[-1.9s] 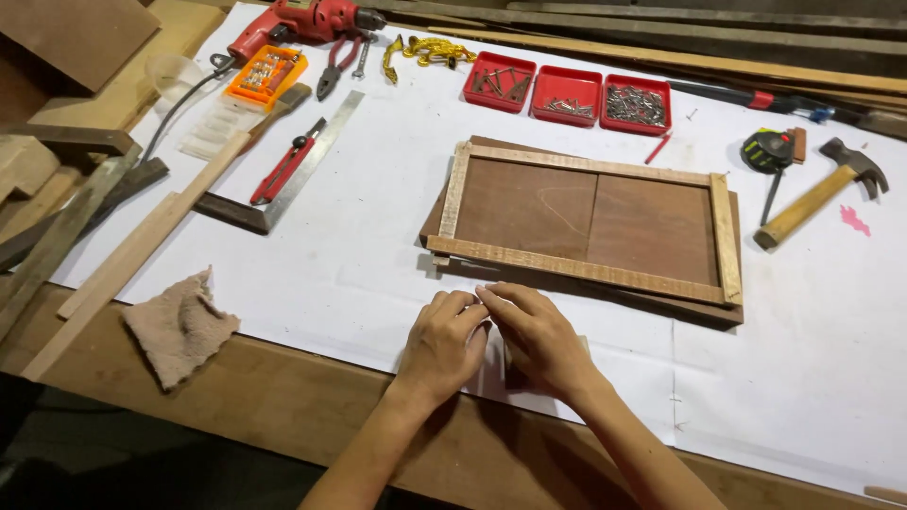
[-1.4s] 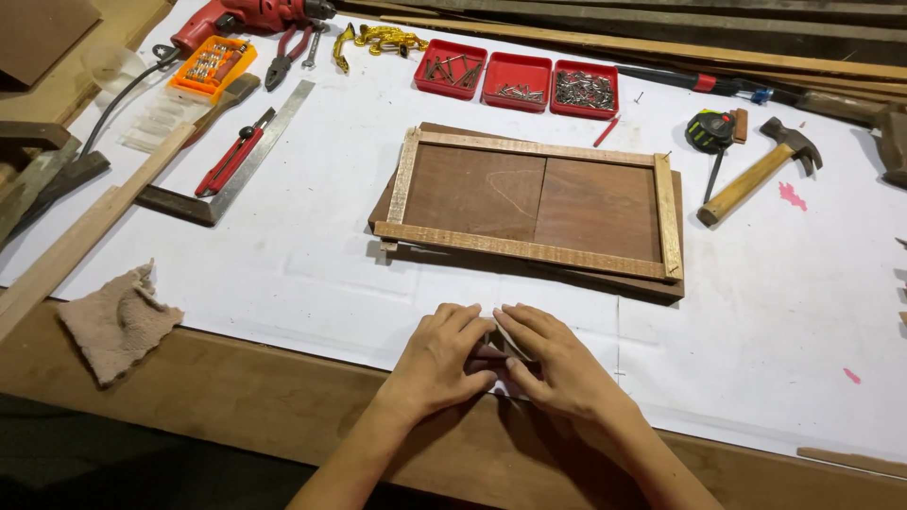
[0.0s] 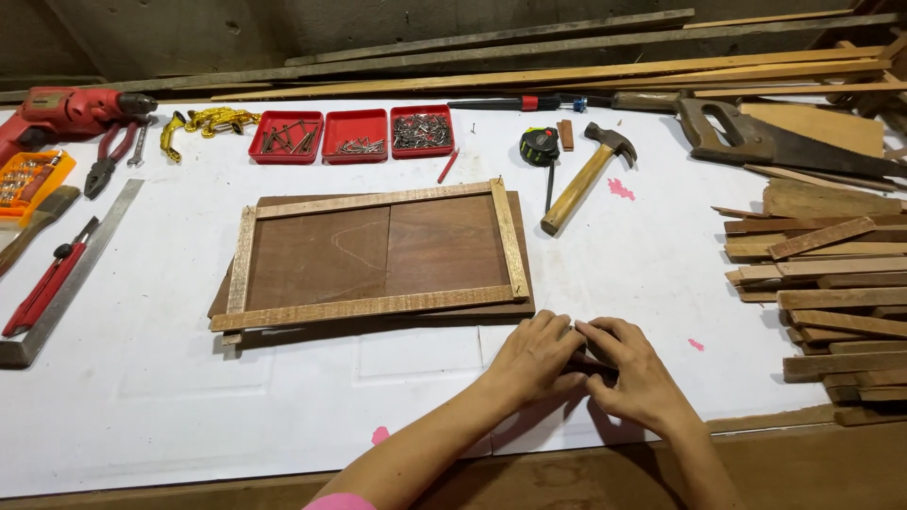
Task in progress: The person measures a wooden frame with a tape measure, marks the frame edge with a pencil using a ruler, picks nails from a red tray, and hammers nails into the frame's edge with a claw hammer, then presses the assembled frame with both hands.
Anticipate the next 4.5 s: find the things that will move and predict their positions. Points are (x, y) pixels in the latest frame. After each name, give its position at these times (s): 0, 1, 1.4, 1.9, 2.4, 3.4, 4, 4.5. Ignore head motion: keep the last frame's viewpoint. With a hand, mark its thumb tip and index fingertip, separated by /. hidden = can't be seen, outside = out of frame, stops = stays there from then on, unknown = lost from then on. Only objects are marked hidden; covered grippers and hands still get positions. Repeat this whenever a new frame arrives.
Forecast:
folded sandpaper: (590, 363) (576, 342) stops
red pencil: (448, 166) (453, 159) (455, 157) (440, 165) (421, 174) (392, 347) (388, 357) (388, 357)
rectangular wooden frame: (371, 255) (371, 255) (371, 255) (371, 255) (371, 255) (371, 255) (382, 251) (393, 248)
left hand: (581, 380)/(574, 342) (457, 163)/(456, 155) (453, 163)/(441, 158) (443, 161)/(438, 160) (404, 175)/(401, 172) (355, 360)/(349, 366) (334, 311)/(348, 292) (347, 302)/(362, 297)
right hand: (592, 381)/(577, 321) (469, 162)/(457, 143) (464, 165)/(450, 148) (459, 152)/(448, 148) (418, 165)/(411, 164) (381, 367)/(376, 352) (392, 317)/(379, 285) (403, 303)/(394, 283)

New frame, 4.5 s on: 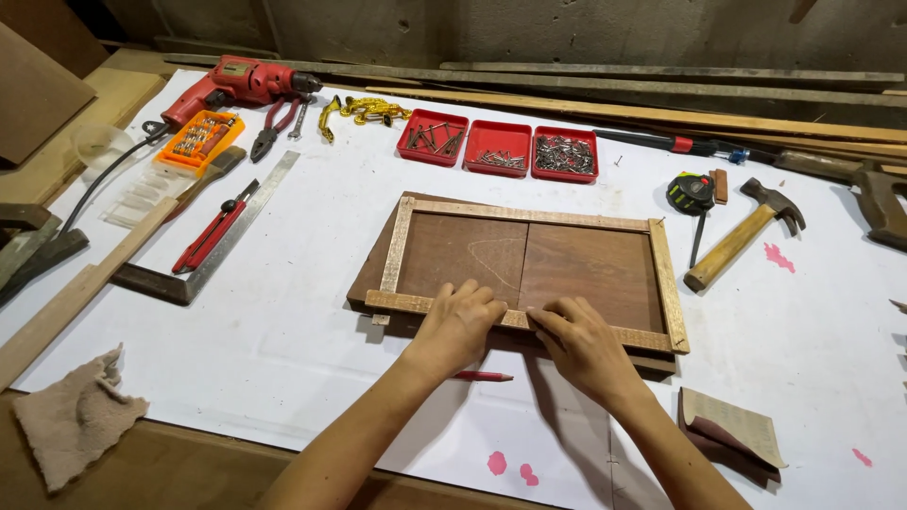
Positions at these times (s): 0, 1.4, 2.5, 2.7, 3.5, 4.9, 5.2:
black and yellow-green tape measure: (690, 193) (690, 193) (690, 193) (690, 193) (700, 188) (640, 184) (552, 252)
rectangular wooden frame: (527, 273) (548, 269) (537, 267) stops
left hand: (480, 319)/(495, 317) (385, 297)/(401, 285) (598, 280)/(603, 268) (646, 265)/(655, 248) (681, 201)/(703, 167) (630, 219)/(644, 147) (558, 286)/(552, 225)
right hand: (538, 333)/(532, 311) (441, 316)/(423, 293) (618, 290)/(620, 270) (663, 271)/(664, 253) (695, 202)/(714, 173) (655, 209)/(681, 150) (576, 279)/(588, 215)

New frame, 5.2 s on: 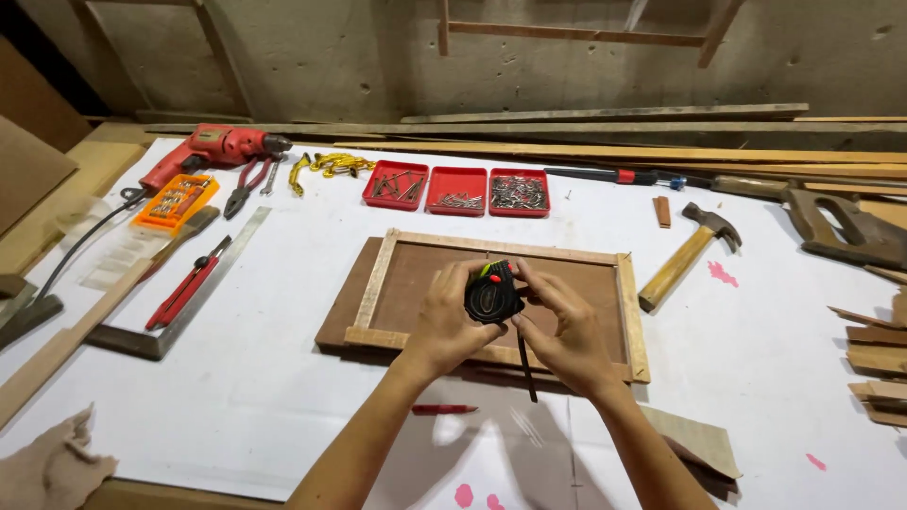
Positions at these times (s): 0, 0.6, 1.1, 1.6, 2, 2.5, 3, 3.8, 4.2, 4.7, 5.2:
red pencil: (444, 409) (444, 409) (444, 409) (444, 409) (444, 409) (444, 409) (444, 409) (423, 384) (409, 368) (399, 350) (396, 345)
black and yellow-green tape measure: (492, 292) (417, 345) (378, 345) (355, 359) (348, 368) (352, 377) (356, 394) (370, 392) (367, 388) (380, 385) (381, 379)
left hand: (501, 323)/(490, 266) (425, 379)/(394, 314) (385, 372)/(365, 337) (355, 379)/(337, 348) (344, 387)/(326, 351) (365, 386)/(361, 344) (370, 415)/(362, 370) (391, 406)/(382, 374) (388, 400)/(375, 366) (397, 398)/(391, 360) (398, 386)/(390, 361)
right hand: (515, 316)/(518, 255) (433, 358)/(437, 317) (400, 357)/(403, 312) (394, 342)/(392, 336) (379, 343)/(376, 345) (381, 345)/(378, 344) (377, 375)/(371, 365) (410, 411)/(416, 401) (421, 377)/(425, 368) (422, 355)/(417, 344) (433, 345)/(426, 340)

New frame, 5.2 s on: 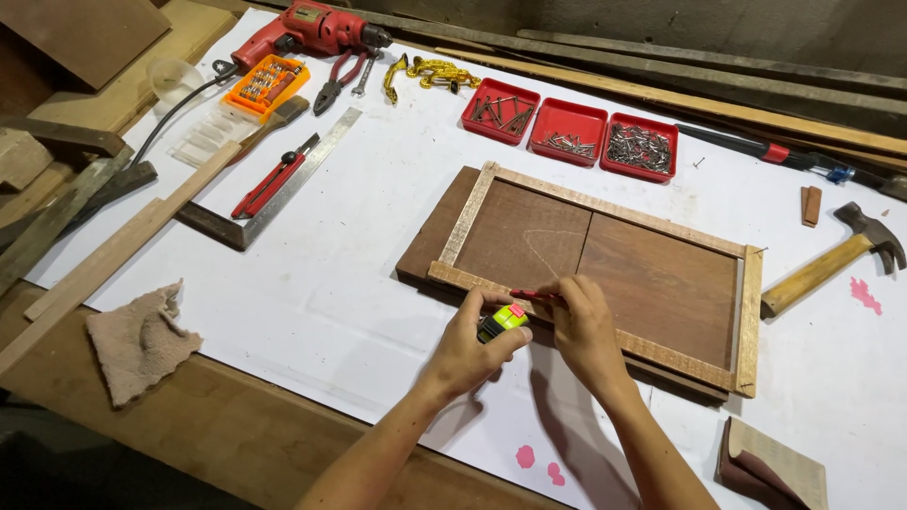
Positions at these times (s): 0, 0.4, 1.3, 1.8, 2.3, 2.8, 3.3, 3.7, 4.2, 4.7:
red pencil: (534, 295) (561, 254) (561, 254) (561, 254) (550, 240) hidden hidden hidden hidden hidden
black and yellow-green tape measure: (503, 323) (528, 313) (541, 285) (584, 283) (611, 296) (555, 262) (482, 207) (461, 183) (458, 180) (465, 188)
left hand: (526, 336)/(511, 306) (552, 318)/(527, 295) (575, 292)/(543, 275) (571, 261)/(577, 266) (562, 277)/(584, 263) (542, 238)/(522, 233) (490, 218)/(470, 183) (463, 185)/(445, 156) (462, 184)/(449, 156) (472, 192)/(459, 158)
right hand: (552, 300)/(545, 293) (550, 323)/(547, 291) (571, 289)/(554, 278) (593, 288)/(586, 264) (624, 290)/(613, 273) (564, 256)/(555, 244) (513, 212)/(496, 198) (494, 208)/(488, 189) (496, 180)/(496, 170) (503, 164)/(498, 154)

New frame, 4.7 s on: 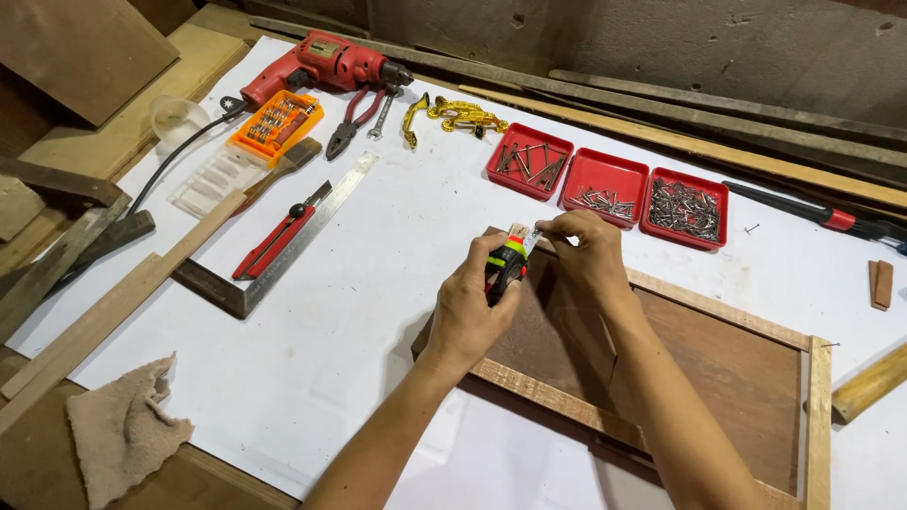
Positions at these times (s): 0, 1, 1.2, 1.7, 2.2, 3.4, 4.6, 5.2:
black and yellow-green tape measure: (505, 266) (521, 268) (520, 269) (513, 290) (511, 301) (486, 362) (478, 390) (475, 404)
left hand: (515, 281)/(501, 240) (532, 285)/(524, 245) (534, 284)/(524, 242) (526, 303)/(516, 261) (527, 314)/(515, 271) (503, 382)/(488, 330) (492, 425)/(479, 369) (490, 443)/(473, 382)
right hand: (547, 233)/(543, 223) (549, 232)/(538, 221) (541, 234)/(538, 224) (534, 239)/(541, 228) (525, 280)/(539, 226) (508, 342)/(529, 274) (492, 366)/(488, 356) (489, 375)/(486, 358)

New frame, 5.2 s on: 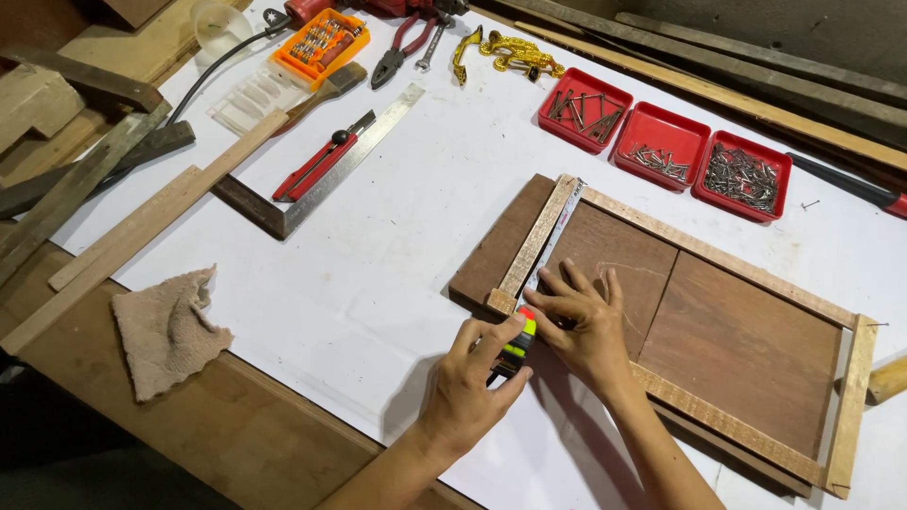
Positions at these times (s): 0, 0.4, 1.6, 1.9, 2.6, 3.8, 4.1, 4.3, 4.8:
red pencil: hidden hidden hidden (494, 283) (502, 259) (513, 269) hidden hidden hidden
black and yellow-green tape measure: (514, 341) (518, 340) (513, 351) (515, 349) (517, 349) (517, 349) (520, 351) (523, 344) (524, 358)
left hand: (530, 377)/(521, 318) (526, 321)/(505, 295) (515, 249)/(529, 258) (516, 288)/(519, 282) (519, 274)/(513, 269) (520, 281)/(518, 272) (517, 292)/(523, 292) (559, 355)/(530, 320) (535, 361)/(528, 340)
right hand: (528, 317)/(526, 301) (527, 319)/(527, 301) (525, 316)/(529, 301) (526, 313)/(528, 298) (528, 310)/(529, 294) (530, 311)/(530, 295) (528, 314)/(529, 295) (529, 316)/(529, 297) (538, 326)/(549, 278)

